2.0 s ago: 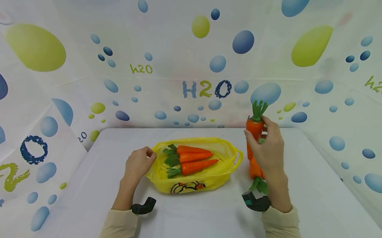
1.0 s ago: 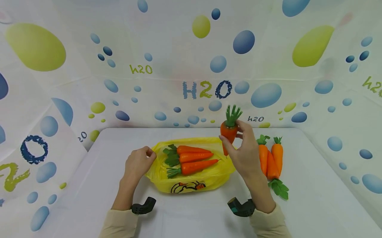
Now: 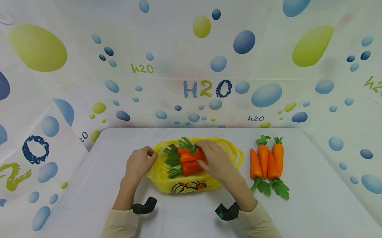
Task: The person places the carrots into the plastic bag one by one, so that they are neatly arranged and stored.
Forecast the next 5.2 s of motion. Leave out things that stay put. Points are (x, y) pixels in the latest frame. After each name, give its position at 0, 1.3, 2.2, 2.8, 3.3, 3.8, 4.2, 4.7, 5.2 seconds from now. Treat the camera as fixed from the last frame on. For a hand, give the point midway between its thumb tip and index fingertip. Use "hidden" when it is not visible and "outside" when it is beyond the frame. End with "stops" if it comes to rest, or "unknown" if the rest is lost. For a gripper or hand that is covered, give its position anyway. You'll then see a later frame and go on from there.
orange carrot with spiky green stalks: (201, 156) (188, 179) (187, 178) (187, 178) (192, 174) stops
right hand: (191, 153) (182, 178) (182, 178) (183, 178) (188, 170) (195, 162) (200, 156) (210, 149) (219, 145)

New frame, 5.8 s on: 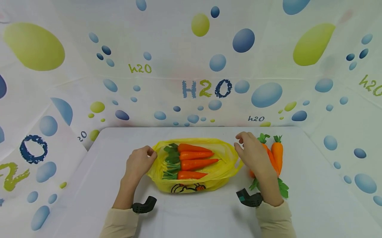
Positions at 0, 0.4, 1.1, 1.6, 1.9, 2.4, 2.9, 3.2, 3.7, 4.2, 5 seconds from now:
slender orange carrot with broad leaves: (252, 173) (252, 173) (252, 173) (252, 173) (252, 173) (251, 160) (247, 158) (246, 156) (244, 155) (246, 139) (246, 119)
right hand: (231, 142) (236, 143) (239, 148) (245, 154) (247, 159) (247, 162) (244, 164) (243, 164) (243, 162) (244, 153) (244, 140)

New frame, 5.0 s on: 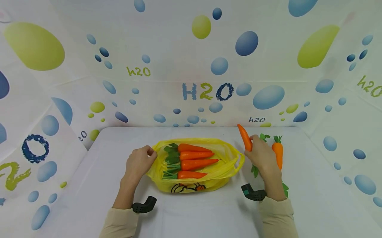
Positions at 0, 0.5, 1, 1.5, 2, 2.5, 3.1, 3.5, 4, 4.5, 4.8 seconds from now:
slender orange carrot with broad leaves: (247, 140) (246, 137) (243, 134) (236, 133) (229, 133) (224, 134) (218, 137) (208, 140) (194, 146) (187, 152) (185, 156)
right hand: (244, 145) (245, 142) (242, 140) (236, 139) (229, 139) (225, 140) (219, 142) (212, 144) (202, 149) (193, 155) (191, 158)

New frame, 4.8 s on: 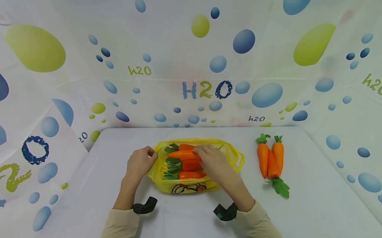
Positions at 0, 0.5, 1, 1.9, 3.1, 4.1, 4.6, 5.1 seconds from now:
slender orange carrot with broad leaves: (186, 155) (188, 160) (191, 163) (195, 165) (198, 168) stops
right hand: (192, 157) (192, 160) (194, 162) (198, 165) (200, 169) stops

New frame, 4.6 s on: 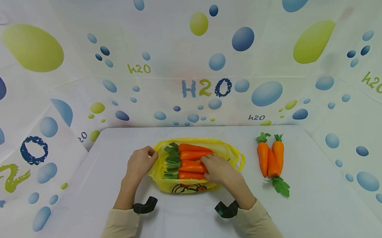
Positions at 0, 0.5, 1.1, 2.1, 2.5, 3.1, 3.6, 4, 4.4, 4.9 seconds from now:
right hand: (199, 168) (198, 169) (199, 164) (207, 155) (206, 156) (206, 156) (208, 152) (218, 144) (230, 140) (240, 139)

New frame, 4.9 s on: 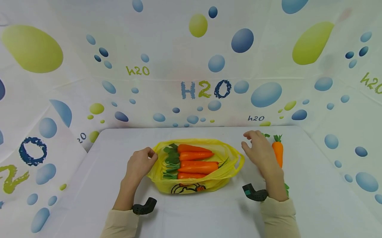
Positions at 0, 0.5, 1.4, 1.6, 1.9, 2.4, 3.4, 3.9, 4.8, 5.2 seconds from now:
right hand: (239, 140) (246, 141) (247, 142) (246, 142) (245, 143) (240, 144) (249, 144) (255, 146) (255, 153) (251, 154)

